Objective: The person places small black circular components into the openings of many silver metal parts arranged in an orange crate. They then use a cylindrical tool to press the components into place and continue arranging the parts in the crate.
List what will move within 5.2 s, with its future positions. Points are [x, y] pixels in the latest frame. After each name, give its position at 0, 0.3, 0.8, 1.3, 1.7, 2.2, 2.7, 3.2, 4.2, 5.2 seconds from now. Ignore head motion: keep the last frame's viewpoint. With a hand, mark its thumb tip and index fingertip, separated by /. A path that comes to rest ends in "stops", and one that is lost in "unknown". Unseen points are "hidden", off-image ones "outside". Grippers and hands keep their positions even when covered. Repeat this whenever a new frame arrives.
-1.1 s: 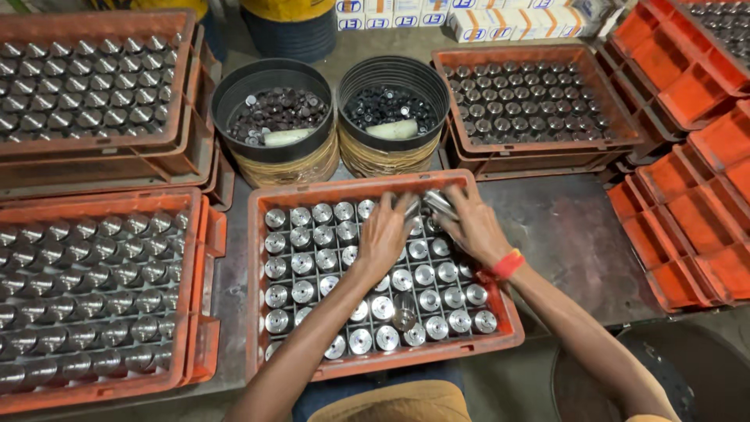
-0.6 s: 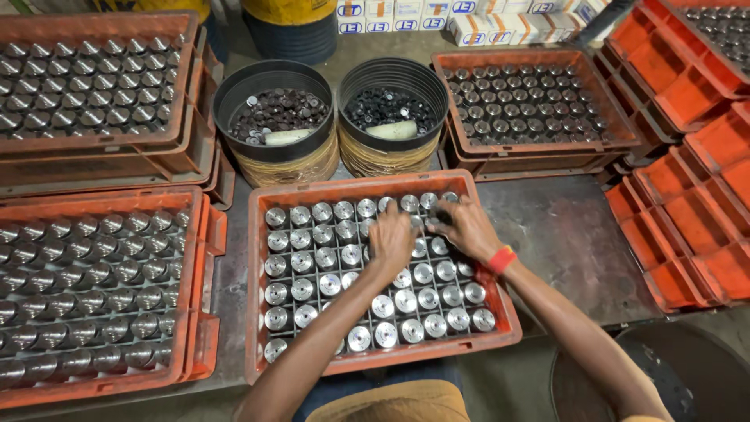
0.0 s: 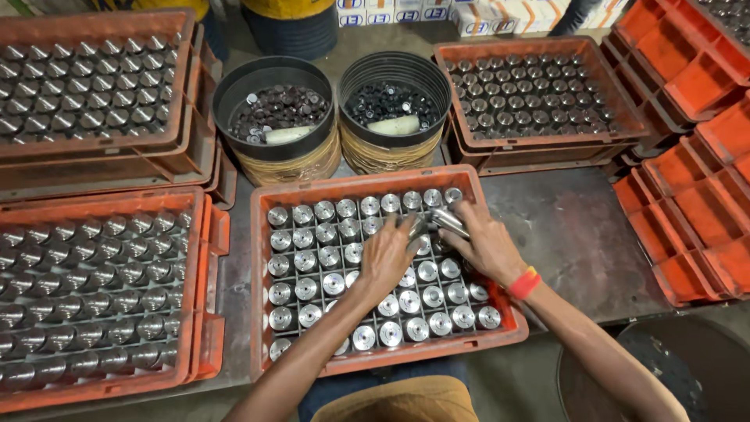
silver metal cylinder: [422, 246] [421, 244] [419, 231] [416, 247] stops
silver metal cylinder: [445, 243] [445, 244] [497, 216] [447, 244] stops
silver metal cylinder: [457, 293] [457, 293] [457, 293] [457, 293] [457, 293] [457, 293] [457, 293] [458, 296] [474, 292] [459, 292]
left hand: [418, 240]/[415, 213] [414, 249]/[412, 231] [409, 207]/[411, 225] [414, 273]/[427, 248] [434, 280]/[416, 269] [436, 275]/[419, 263] [432, 297]/[433, 270] [435, 305]/[430, 295] [437, 307]/[449, 287] [468, 275]/[462, 259]
right hand: [446, 235]/[456, 213] [447, 244]/[450, 227] [538, 199]/[512, 186] [470, 264]/[465, 241] [458, 264]/[455, 243] [459, 276]/[458, 262] [466, 293]/[469, 265] [459, 307]/[459, 288] [489, 301]/[490, 282] [477, 307]/[484, 283]

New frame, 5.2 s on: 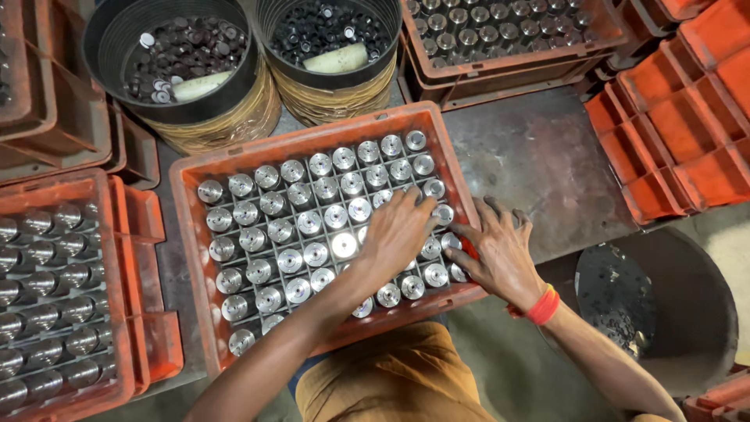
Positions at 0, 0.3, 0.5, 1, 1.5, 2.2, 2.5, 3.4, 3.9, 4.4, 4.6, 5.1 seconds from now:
silver metal cylinder: [443, 215] [445, 213] [444, 208] [437, 211] [432, 187] [444, 214] stops
silver metal cylinder: [451, 243] [451, 242] [457, 241] [462, 249] [453, 217] [454, 241] stops
silver metal cylinder: [423, 164] [423, 164] [423, 164] [423, 164] [423, 164] [426, 158] [423, 132] [423, 151] [423, 161] stops
silver metal cylinder: [434, 189] [434, 189] [434, 189] [434, 189] [434, 188] [435, 187] [487, 169] [430, 183] stops
silver metal cylinder: [415, 140] [415, 140] [415, 140] [415, 140] [415, 140] [415, 140] [414, 139] [412, 139] [424, 134] [488, 95] [439, 142] [412, 132]
left hand: [437, 224]/[430, 207] [432, 216]/[433, 209] [447, 210]/[435, 204] [445, 217]/[444, 201] [426, 189]/[431, 175] [434, 163]/[421, 149] [411, 101]/[422, 122] [355, 227]/[358, 209] [249, 381]/[253, 361] [255, 379]/[259, 365] [275, 370]/[280, 357] [242, 336]/[212, 319]
right hand: [449, 255]/[455, 228] [447, 255]/[453, 232] [460, 252]/[463, 225] [454, 269]/[467, 240] [458, 217]/[461, 199] [431, 198]/[437, 170] [481, 166]/[479, 152] [416, 158]/[419, 121] [426, 134]/[438, 119] [517, 72]/[493, 72] [422, 150]/[450, 115] [449, 144]/[463, 121]

